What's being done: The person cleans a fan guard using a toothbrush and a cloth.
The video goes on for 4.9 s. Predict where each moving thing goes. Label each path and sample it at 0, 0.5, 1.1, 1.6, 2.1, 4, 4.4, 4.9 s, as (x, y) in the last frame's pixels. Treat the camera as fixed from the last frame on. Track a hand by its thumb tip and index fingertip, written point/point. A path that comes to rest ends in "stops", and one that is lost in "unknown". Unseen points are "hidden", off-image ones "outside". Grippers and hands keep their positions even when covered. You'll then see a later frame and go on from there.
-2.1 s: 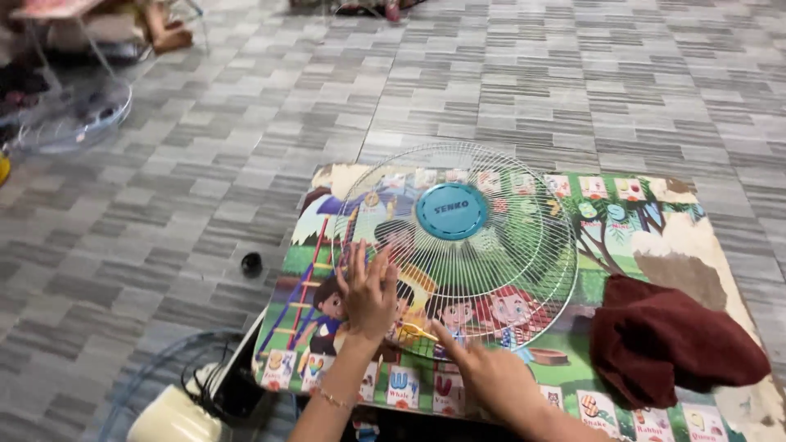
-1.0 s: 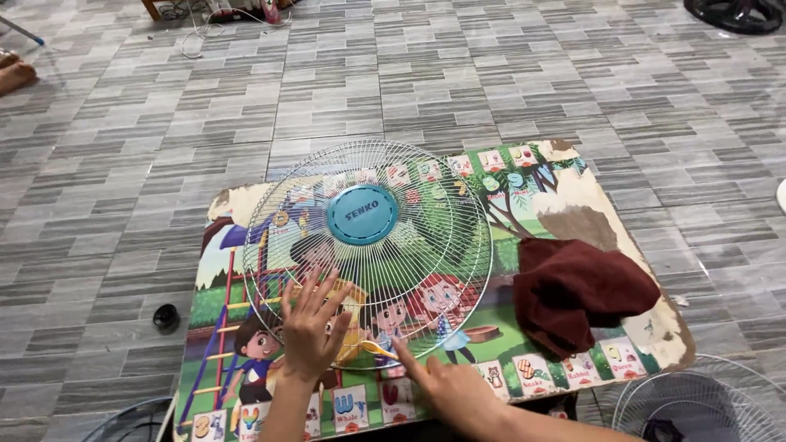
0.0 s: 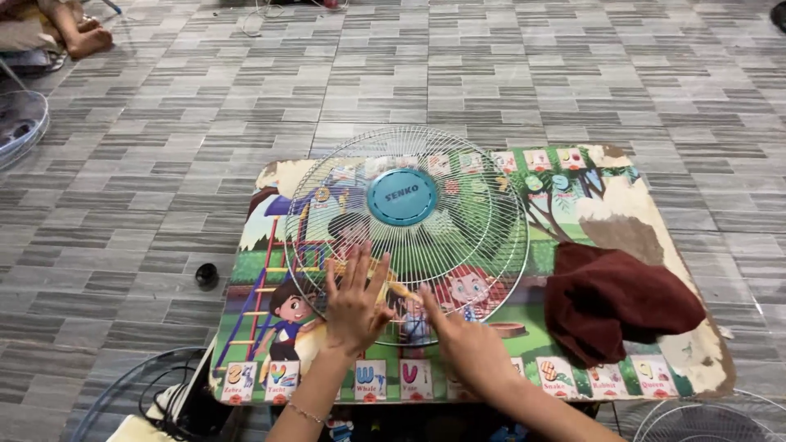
yellow-orange toothbrush: (409, 295) (427, 295) (440, 296) (434, 294) (438, 287) (517, 311) (483, 303) (478, 314)
left hand: (397, 309)/(384, 254) (402, 311)/(385, 256) (405, 305)/(384, 258) (404, 303)/(384, 258) (405, 304)/(386, 258) (392, 308)/(376, 263) (391, 343)/(363, 304) (404, 355)/(384, 317)
right hand: (442, 339)/(427, 291) (456, 335)/(446, 288) (452, 340)/(452, 290) (447, 333)/(448, 286) (450, 328)/(454, 286) (534, 335)/(532, 303) (520, 314)/(502, 292) (503, 320)/(508, 312)

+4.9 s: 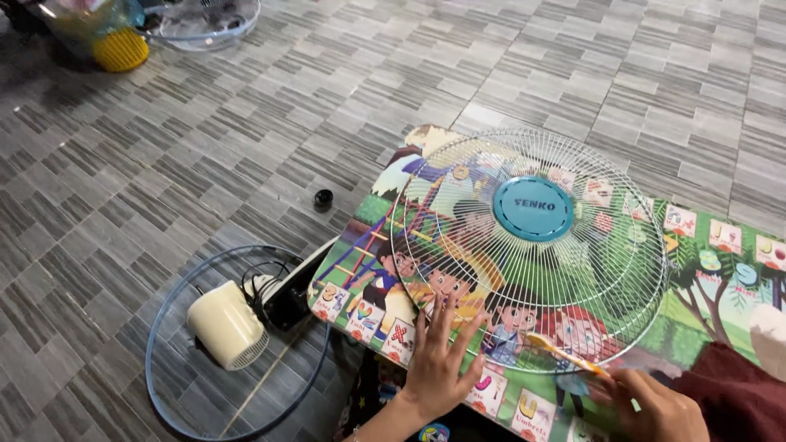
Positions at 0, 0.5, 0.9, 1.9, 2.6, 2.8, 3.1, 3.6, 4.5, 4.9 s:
yellow-orange toothbrush: (570, 357) (553, 359) (560, 338) (557, 345) (560, 337) (537, 353) (544, 348) (553, 343) (537, 353) (528, 343)
left hand: (482, 356)/(478, 312) (476, 355)/(451, 302) (475, 355)/(452, 303) (467, 353)/(475, 309) stops
right hand: (597, 377)/(608, 372) (593, 381)/(599, 363) (592, 363)/(608, 360) (582, 368)/(599, 369) (584, 366)/(596, 362) (570, 376)/(583, 376) (571, 367)/(584, 367) (581, 361)/(596, 363) (563, 369)/(584, 376) (562, 353)/(586, 364)

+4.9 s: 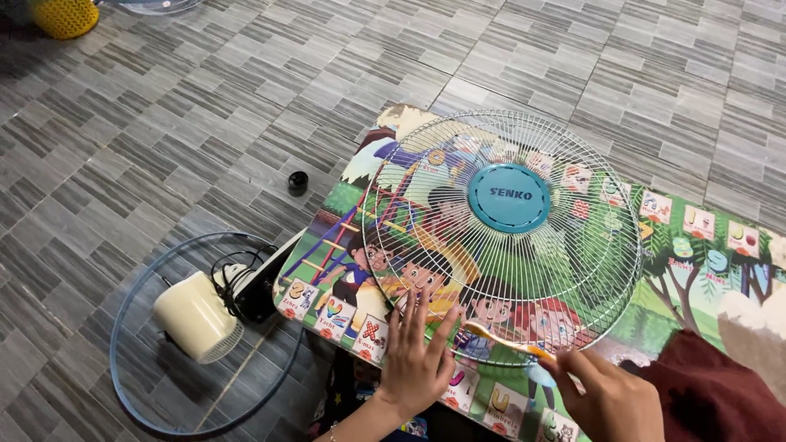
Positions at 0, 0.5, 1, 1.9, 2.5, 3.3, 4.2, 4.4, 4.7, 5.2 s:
yellow-orange toothbrush: (508, 343) (516, 315) (503, 317) (472, 318) (453, 319) (471, 296) (476, 289) (479, 289) (453, 313) (476, 289)
left hand: (448, 349)/(453, 306) (447, 348)/(452, 305) (447, 349)/(427, 302) (449, 347)/(428, 301) (450, 344)/(421, 300) (451, 348)/(426, 302) stops
right hand: (542, 353)/(566, 364) (539, 342)/(566, 358) (527, 341)/(551, 354) (504, 343)/(518, 339) (496, 352)/(500, 339) (497, 331)/(510, 327) (503, 332)/(516, 324) (511, 337)/(515, 322) (507, 360)/(501, 331) (513, 340)/(513, 316)

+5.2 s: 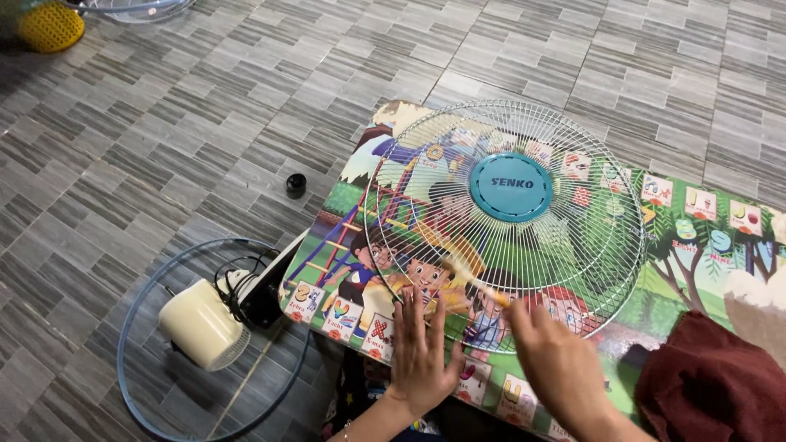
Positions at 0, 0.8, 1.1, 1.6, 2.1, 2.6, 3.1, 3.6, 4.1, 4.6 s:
yellow-orange toothbrush: (479, 285) (444, 302) (443, 293) (479, 262) (518, 301) (535, 314) (539, 300) (554, 314) (566, 311) (568, 341)
left hand: (459, 343)/(433, 296) (456, 344)/(426, 308) (460, 348)/(428, 306) (453, 344)/(428, 303) (457, 345)/(432, 300) (456, 343)/(448, 297) stops
right hand: (519, 333)/(518, 310) (501, 335)/(495, 309) (492, 330)/(486, 305) (522, 304)/(525, 294) (547, 345)/(557, 342) (564, 358)/(567, 346) (560, 358)/(565, 349) (564, 362)/(571, 357) (569, 359)/(576, 360) (568, 388)/(576, 375)

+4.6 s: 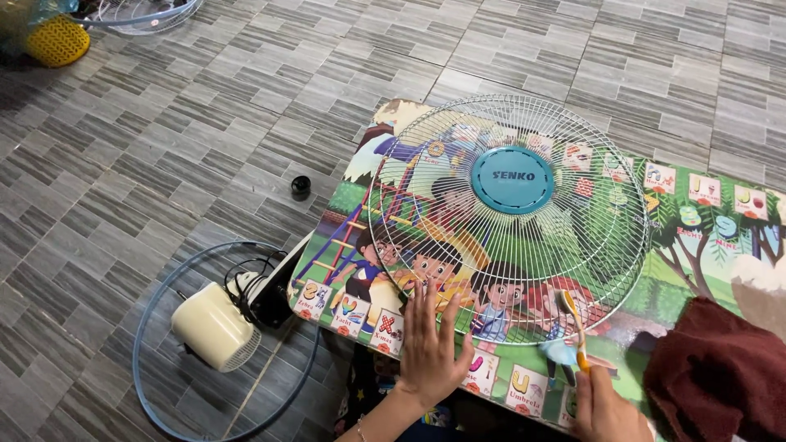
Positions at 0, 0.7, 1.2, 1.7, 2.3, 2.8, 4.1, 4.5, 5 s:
yellow-orange toothbrush: (577, 331) (562, 318) (539, 333) (563, 339) (554, 318) (554, 312) (537, 307) (528, 293) (520, 301)
left hand: (468, 335)/(452, 292) (363, 208)/(317, 167) (297, 16)/(281, 39) (425, 424)/(421, 412) (505, 334)/(517, 313) (483, 287)/(474, 246) (477, 282)/(469, 243) stops
right hand: (579, 379)/(587, 366) (565, 367)/(572, 357) (550, 379)/(554, 361) (573, 383)/(578, 383) (563, 361)/(565, 351) (553, 355)/(560, 351) (527, 362)/(540, 355) (523, 343)/(534, 342) (519, 346)/(528, 343)

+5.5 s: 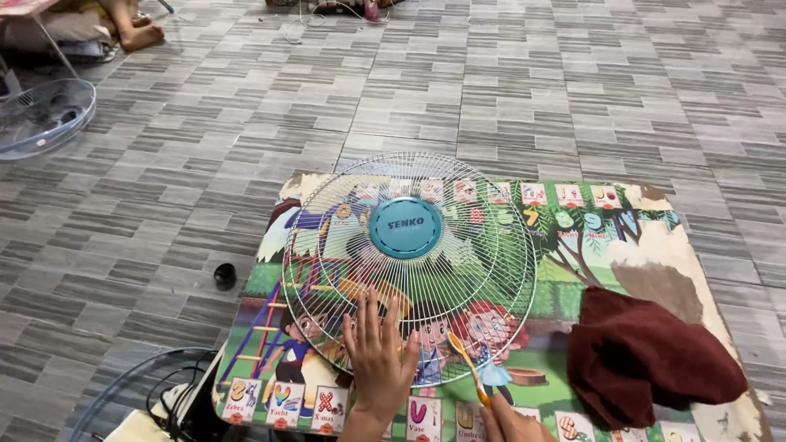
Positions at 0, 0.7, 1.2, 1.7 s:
yellow-orange toothbrush: (470, 368) (466, 350) (479, 375) (474, 377)
right hand: (486, 410)/(489, 396) (482, 394)/(487, 384) (490, 419)/(496, 408) (487, 419)/(494, 409)

